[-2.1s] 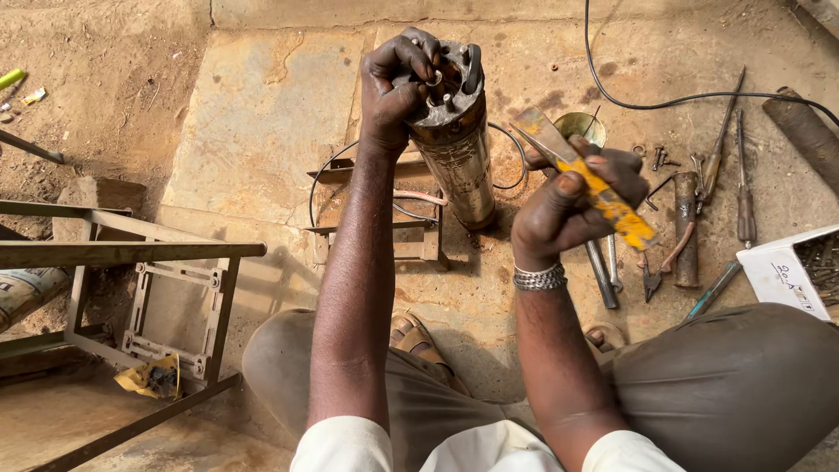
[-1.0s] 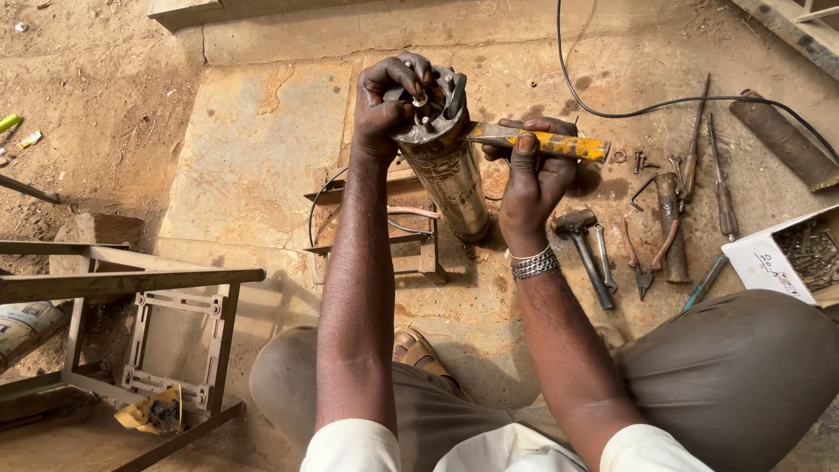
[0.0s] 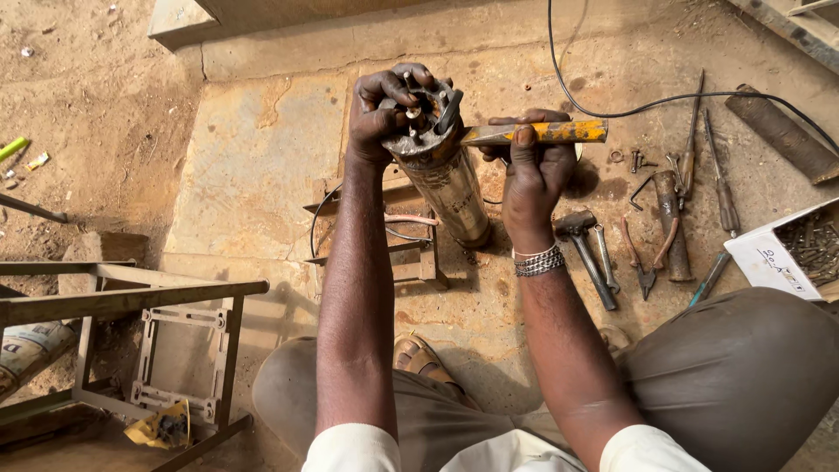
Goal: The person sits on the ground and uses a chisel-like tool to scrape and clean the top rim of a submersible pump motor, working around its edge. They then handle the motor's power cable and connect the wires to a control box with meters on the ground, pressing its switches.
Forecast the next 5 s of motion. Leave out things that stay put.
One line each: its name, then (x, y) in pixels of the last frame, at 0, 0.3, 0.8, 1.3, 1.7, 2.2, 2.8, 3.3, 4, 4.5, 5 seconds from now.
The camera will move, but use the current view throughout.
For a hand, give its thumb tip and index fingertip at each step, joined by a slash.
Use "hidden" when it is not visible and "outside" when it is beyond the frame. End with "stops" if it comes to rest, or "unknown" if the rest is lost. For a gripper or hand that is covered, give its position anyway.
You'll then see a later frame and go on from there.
yellow steel chisel: (535, 134) (541, 135) (525, 120) (536, 119) (513, 126) (520, 138) (551, 143) (546, 138) (548, 121) (538, 118) (521, 124)
cylindrical submersible pump motor: (442, 173) (433, 171) (424, 166) (429, 166) (430, 169) (431, 173) (431, 172) (427, 174) (423, 168) (417, 164) (416, 162)
left hand: (402, 118)/(409, 103) (391, 124)/(398, 107) (380, 117)/(383, 100) (385, 118)/(390, 101) (386, 114)/(392, 96) (387, 120)/(392, 100) (384, 118)/(391, 97) (387, 121)/(393, 101) (382, 113)/(389, 92) (375, 111)/(381, 91) (371, 109)/(379, 89)
right hand: (530, 127)/(535, 115) (527, 132)/(533, 120) (511, 117)/(511, 107) (522, 119)/(519, 107) (499, 125)/(499, 115) (496, 139)/(500, 126) (546, 152)/(545, 131) (538, 140)/(542, 122) (537, 128)/(534, 109) (536, 118)/(526, 103) (528, 126)/(518, 112)

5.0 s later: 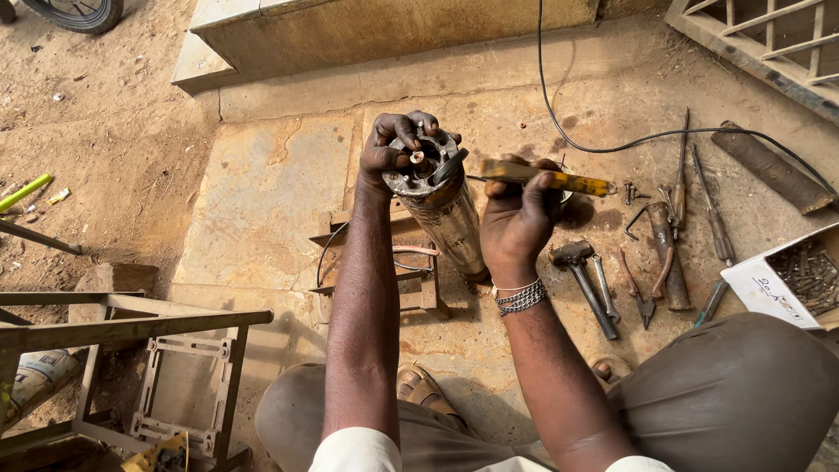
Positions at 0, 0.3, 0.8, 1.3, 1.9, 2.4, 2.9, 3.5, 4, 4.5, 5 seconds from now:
yellow steel chisel: (544, 177) (514, 168) (521, 162) (518, 165) (599, 195) (555, 184) (575, 206) (674, 227) (647, 213) (619, 203) (646, 198)
cylindrical submersible pump motor: (443, 212) (440, 212) (446, 212) (449, 214) (468, 166) (468, 185) (482, 158) (494, 225) (493, 223) (493, 223) (514, 226)
black motor power cable: (476, 178) (476, 178) (476, 178) (476, 178) (476, 178) (476, 178) (476, 178) (543, 209) (494, 140) (571, 206) (571, 206)
left hand: (400, 165)/(409, 147) (399, 161)/(407, 143) (404, 165)/(412, 145) (405, 163)/(412, 142) (421, 174)/(427, 158) (434, 179)/(449, 172) (411, 201)/(427, 191) (467, 199)/(461, 175) (439, 93)/(451, 92) (432, 123)/(398, 123) (519, 152)/(506, 138)
right hand: (551, 179)/(539, 166) (519, 164)/(514, 155) (501, 156)/(497, 152) (508, 161)/(499, 160) (599, 191)/(583, 189) (573, 176)/(561, 184) (582, 204)/(569, 207) (664, 229)/(640, 219) (625, 210)/(621, 194) (595, 201)/(691, 167) (652, 198)/(656, 179)

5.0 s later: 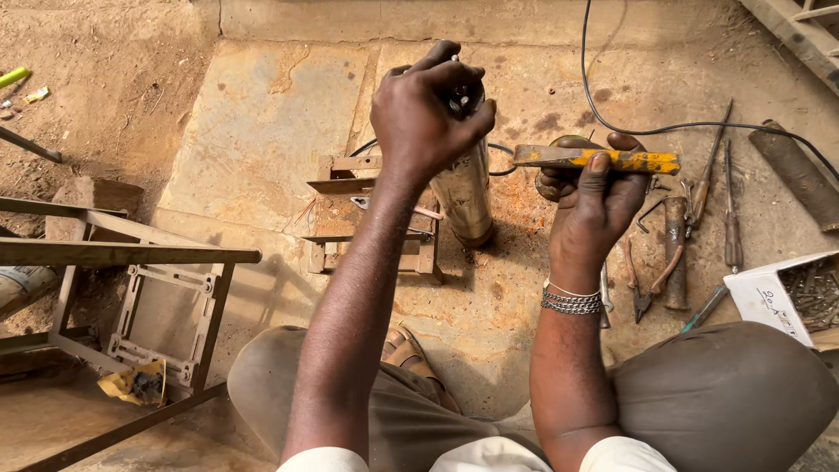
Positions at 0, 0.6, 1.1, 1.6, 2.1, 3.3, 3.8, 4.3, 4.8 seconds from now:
yellow steel chisel: (596, 160) (574, 182) (605, 177) (618, 160) (607, 145) (605, 146) (601, 149) (590, 150) (575, 147)
cylindrical submersible pump motor: (460, 168) (454, 166) (460, 168) (464, 164) (468, 162) (477, 160) stops
left hand: (484, 96)/(474, 80) (477, 84)/(479, 76) (486, 79)/(496, 70) (480, 80)/(494, 70) (468, 81)/(488, 69) (455, 91)/(483, 71) (458, 88)/(484, 71) (459, 82)/(484, 67) (459, 79)/(484, 65)
right hand: (600, 159)/(611, 142) (545, 164)/(581, 156) (566, 151)/(582, 138) (590, 147)/(602, 129) (570, 128)/(579, 117) (569, 131)/(577, 117) (566, 133)/(576, 117) (551, 129)/(565, 117) (544, 132)/(559, 121)

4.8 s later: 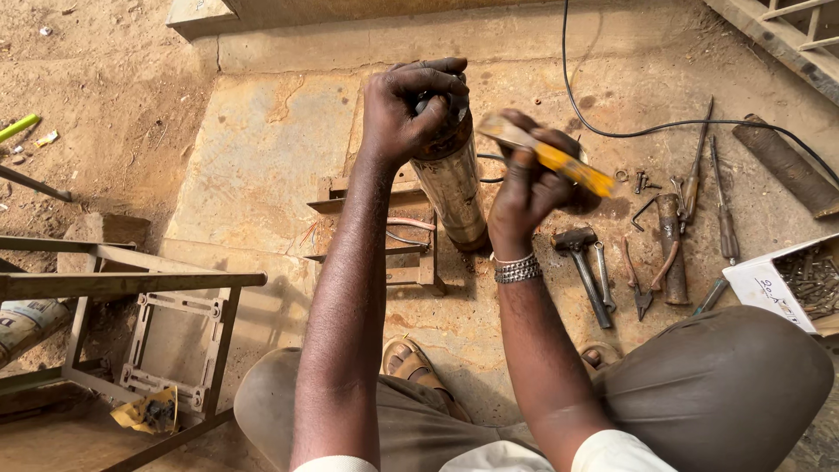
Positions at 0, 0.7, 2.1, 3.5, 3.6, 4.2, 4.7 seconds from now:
yellow steel chisel: (549, 155) (561, 169) (554, 162) (520, 163) (548, 192) (522, 158) (553, 182)
cylindrical submersible pump motor: (450, 170) (447, 170) (434, 178) stops
left hand: (434, 99)/(457, 84) (444, 93)/(462, 78) (417, 119)/(438, 106) (424, 117)/(444, 101) (426, 119)/(445, 102) (430, 117)/(449, 98) (443, 98)/(454, 77)
right hand: (517, 142)/(532, 131) (515, 148)/(534, 132) (519, 153)/(528, 139) (480, 158)/(487, 149) (492, 168)/(502, 153) (494, 167)/(513, 144) (527, 166)/(543, 157)

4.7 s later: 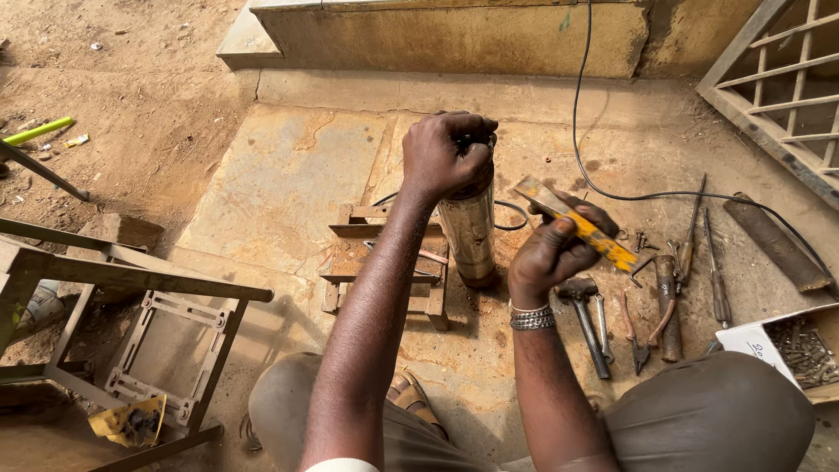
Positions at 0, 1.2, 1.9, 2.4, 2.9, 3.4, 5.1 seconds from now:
yellow steel chisel: (577, 224) (519, 224) (515, 234) (512, 236) (516, 237) (504, 144) (754, 24)
left hand: (481, 143)/(492, 127) (485, 135)/(496, 119) (480, 138)/(491, 122) (479, 139)/(492, 123) (476, 140)/(487, 128) (468, 142)/(463, 109) (496, 144)/(482, 148)
right hand: (555, 208)/(568, 202) (500, 218)/(511, 210) (495, 228)/(505, 215) (491, 231)/(501, 217) (504, 231)/(503, 225) (485, 161)/(485, 119) (741, 49)/(726, 19)

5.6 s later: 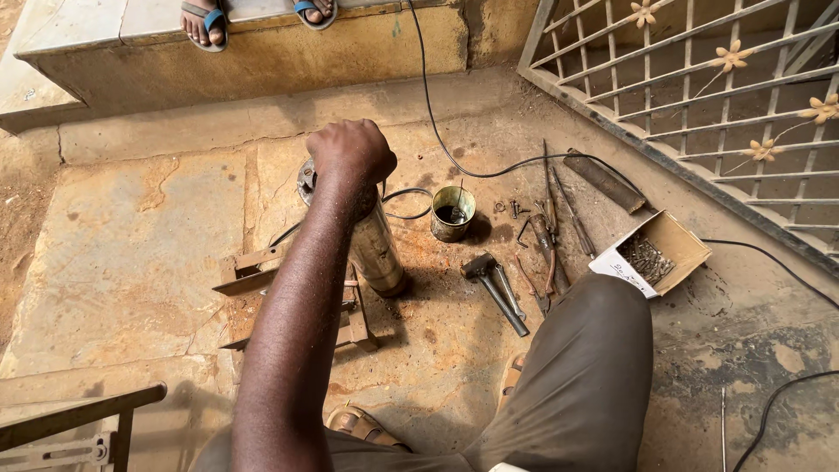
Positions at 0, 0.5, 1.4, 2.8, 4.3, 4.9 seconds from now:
yellow steel chisel: hidden hidden (432, 213) (465, 211) (466, 183) (426, 177)
left hand: (369, 150)/(359, 149) (370, 136)/(355, 128) (362, 141)/(351, 138) (357, 141)/(356, 139) (358, 151)/(356, 148) (361, 142)/(346, 136)

